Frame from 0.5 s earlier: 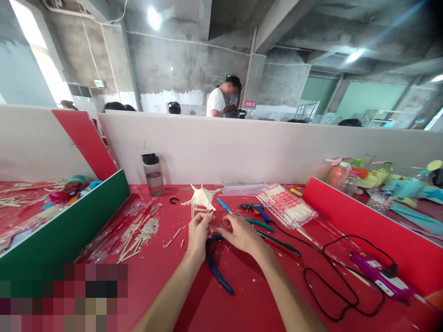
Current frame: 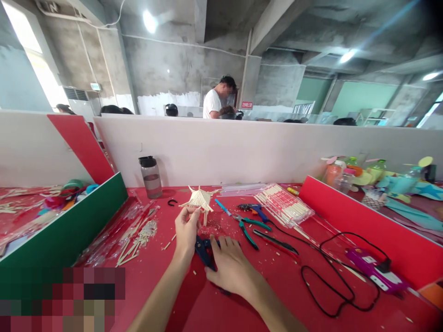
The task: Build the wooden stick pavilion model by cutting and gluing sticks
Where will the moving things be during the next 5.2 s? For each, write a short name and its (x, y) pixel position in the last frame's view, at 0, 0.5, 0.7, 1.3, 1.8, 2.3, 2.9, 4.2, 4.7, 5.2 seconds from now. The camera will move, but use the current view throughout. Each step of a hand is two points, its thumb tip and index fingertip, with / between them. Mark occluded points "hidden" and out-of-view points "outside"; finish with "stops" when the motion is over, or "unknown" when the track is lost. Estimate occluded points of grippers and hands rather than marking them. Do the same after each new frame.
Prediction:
dark blue cutting pliers: (205, 255) (205, 223) (208, 222) (209, 218) (209, 218) (210, 219) (211, 219) hidden hidden (210, 220)
short wooden stick: (192, 208) (180, 206) (184, 206) (194, 210) stops
left hand: (200, 209)/(198, 215) (188, 202)/(187, 208) (192, 204)/(191, 208) (201, 208)/(199, 212) (201, 208)/(199, 213) (201, 209)/(200, 213) (201, 210)/(200, 214) (199, 212)/(200, 216) stops
right hand: (208, 268)/(212, 239) (212, 232)/(206, 225) (213, 230)/(206, 227) (214, 229)/(208, 226) (214, 229)/(210, 227) stops

